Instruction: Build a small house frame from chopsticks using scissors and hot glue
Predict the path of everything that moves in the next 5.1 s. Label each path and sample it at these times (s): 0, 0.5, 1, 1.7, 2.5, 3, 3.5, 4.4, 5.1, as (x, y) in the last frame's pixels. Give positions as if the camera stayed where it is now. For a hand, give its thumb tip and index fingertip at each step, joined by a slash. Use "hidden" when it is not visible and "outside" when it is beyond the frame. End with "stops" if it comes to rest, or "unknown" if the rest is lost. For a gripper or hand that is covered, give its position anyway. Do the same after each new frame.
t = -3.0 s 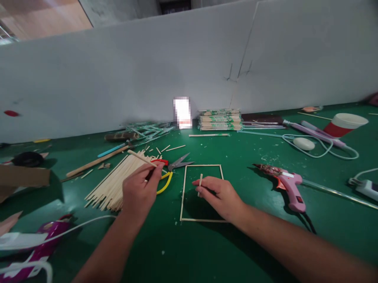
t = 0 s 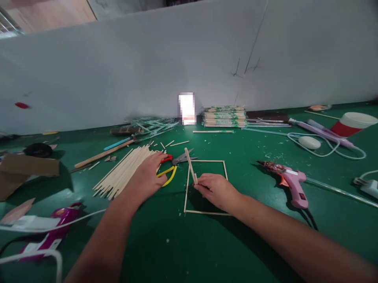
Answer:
scissors with red and yellow handles: (172, 164) (173, 163) (142, 194) (176, 211) (176, 206) (152, 168) (189, 177) (191, 190) (192, 188)
long wooden chopstick: (191, 166) (192, 165) (191, 165) (188, 169) (186, 169) (154, 136) (188, 146) (192, 159) (193, 162)
short wooden chopstick piece: (196, 179) (196, 179) (196, 179) hidden hidden (205, 169) (206, 184) stops
left hand: (167, 174)/(172, 157) (163, 170)/(170, 153) (139, 208)/(139, 188) (168, 230)/(171, 208) (171, 219)/(173, 197) (166, 170)/(165, 161) (196, 180)/(198, 172) (196, 191)/(200, 184) (196, 190)/(200, 181)
right hand: (196, 185)/(196, 193) (196, 185)/(195, 193) (196, 185)/(197, 193) (196, 187)/(196, 195) (196, 188)/(195, 195) (208, 177)/(213, 184) (213, 165)/(210, 156) (215, 173)/(211, 174) (215, 172)/(210, 173)

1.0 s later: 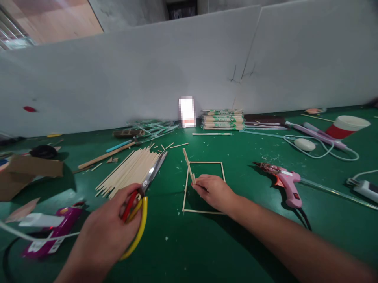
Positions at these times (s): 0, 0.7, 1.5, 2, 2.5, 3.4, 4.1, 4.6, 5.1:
scissors with red and yellow handles: (142, 193) (174, 209) (174, 204) (151, 167) (187, 177) (189, 188) stops
long wooden chopstick: (189, 166) (186, 170) (184, 170) (154, 138) (186, 148) (190, 160) stops
short wooden chopstick piece: (194, 179) hidden hidden (203, 169) (203, 184) stops
left hand: (139, 206)/(139, 187) (167, 227)/(170, 207) (169, 216)/(171, 196) (165, 170)/(164, 162) (193, 180)/(196, 173) (193, 190)/(198, 184) (194, 190)/(197, 181) (195, 188)/(198, 182) (193, 189)/(196, 184)
right hand: (194, 185)/(195, 193) (194, 187)/(194, 194) (194, 187)/(193, 195) (205, 177)/(210, 184) (209, 165)/(206, 156) (211, 173)/(207, 173) (211, 172)/(206, 173) (210, 171)/(210, 170) (210, 171)/(210, 172)

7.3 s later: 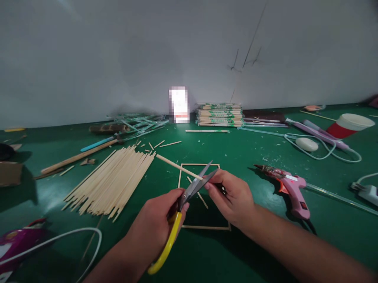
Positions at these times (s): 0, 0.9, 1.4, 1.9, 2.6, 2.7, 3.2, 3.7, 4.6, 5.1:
scissors with red and yellow handles: (180, 206) (183, 202) (154, 175) (158, 174) stops
long wooden chopstick: (182, 169) (185, 168) (182, 180) (178, 187) (156, 172) (141, 171) (148, 173) (159, 158) (195, 198) (194, 195)
short wooden chopstick piece: (198, 194) (198, 194) (198, 194) (198, 194) (198, 194) (194, 191) (200, 195) (196, 190) (201, 207) (195, 202)
left hand: (187, 205)/(188, 205) (188, 204)/(189, 200) (157, 179)/(151, 167) (163, 181)/(167, 171) (157, 176)/(158, 176) (145, 173)/(148, 166) (151, 174)/(150, 166) (161, 170)/(158, 158) (197, 202)/(207, 198) (194, 197)/(196, 196)
right hand: (208, 184)/(203, 184) (207, 181)/(204, 183) (202, 186)/(202, 189) (199, 189)/(198, 190) (199, 183)/(201, 186) (196, 191)/(202, 190) (211, 198)/(208, 194) (206, 196)/(204, 191) (188, 206)/(183, 205) (188, 204)/(182, 189)

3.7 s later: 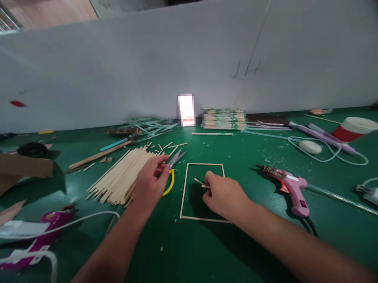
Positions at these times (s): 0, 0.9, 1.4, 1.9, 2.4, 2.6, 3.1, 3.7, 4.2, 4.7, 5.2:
long wooden chopstick: (169, 156) (200, 190) (199, 188) (192, 185) (196, 186) (196, 186) (193, 186) (166, 189) (168, 200) stops
short wooden chopstick piece: (201, 182) (205, 193) (200, 192) (196, 190) (199, 187) (198, 188) (195, 186) (168, 190) (179, 196) stops
left hand: (170, 166)/(168, 156) (201, 192)/(210, 189) (198, 189)/(200, 188) (194, 185)/(193, 181) (197, 188)/(202, 184) (197, 189)/(201, 183) (194, 188)/(197, 188) (170, 171)/(170, 169) (173, 175)/(174, 165) (190, 167)/(190, 159) (190, 164)/(191, 159)
right hand: (210, 191)/(208, 187) (194, 197)/(189, 196) (194, 195)/(188, 182) (198, 194)/(192, 194) (198, 196)/(193, 200) (197, 196)/(191, 195) (197, 195)/(195, 196) (225, 180)/(228, 185) (224, 172)/(226, 175) (225, 170)/(224, 173) (225, 168)/(222, 171)

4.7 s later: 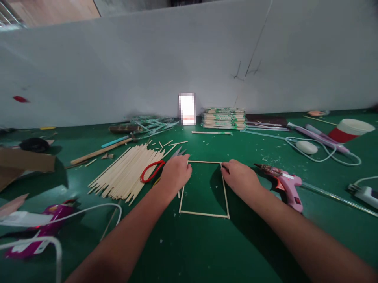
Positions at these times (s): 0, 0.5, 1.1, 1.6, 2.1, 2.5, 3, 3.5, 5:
right hand: (223, 168)/(222, 170) (223, 166)/(221, 169) (224, 165)/(220, 168) (225, 163)/(221, 165) (224, 164)/(218, 162) (223, 163)/(220, 164) (225, 156)/(226, 161) (220, 163)/(219, 161) (231, 213)/(228, 216)

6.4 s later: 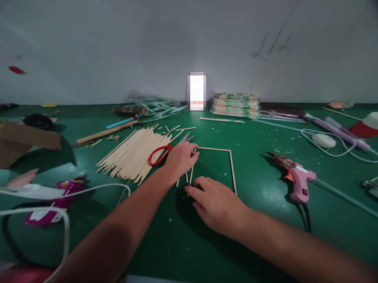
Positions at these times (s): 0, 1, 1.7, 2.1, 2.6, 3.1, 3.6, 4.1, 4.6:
pink hot glue gun: (298, 173) (298, 173) (298, 173) (298, 173) (298, 173) (298, 173) (296, 170) (280, 159) (268, 167)
square chopstick frame: (213, 174) (215, 171) (220, 164) (227, 161) stops
long wooden chopstick: (178, 182) (178, 182) (178, 182) (178, 182) (186, 166) (193, 159) (200, 163) (200, 162) (194, 156)
left hand: (197, 152)/(199, 148) (196, 150)/(198, 147) (196, 150)/(198, 146) (181, 164)/(174, 167) (180, 175)/(180, 176) (198, 165)/(198, 163) (201, 166)/(204, 167) (202, 166)/(203, 168) (197, 158)/(198, 159)
right hand: (196, 201)/(187, 192) (198, 196)/(192, 196) (222, 186)/(221, 184) (225, 182)/(224, 186) (222, 180)/(223, 184) (238, 167)/(247, 181) (287, 180)/(304, 195) (283, 172)/(285, 165) (256, 174)/(257, 186)

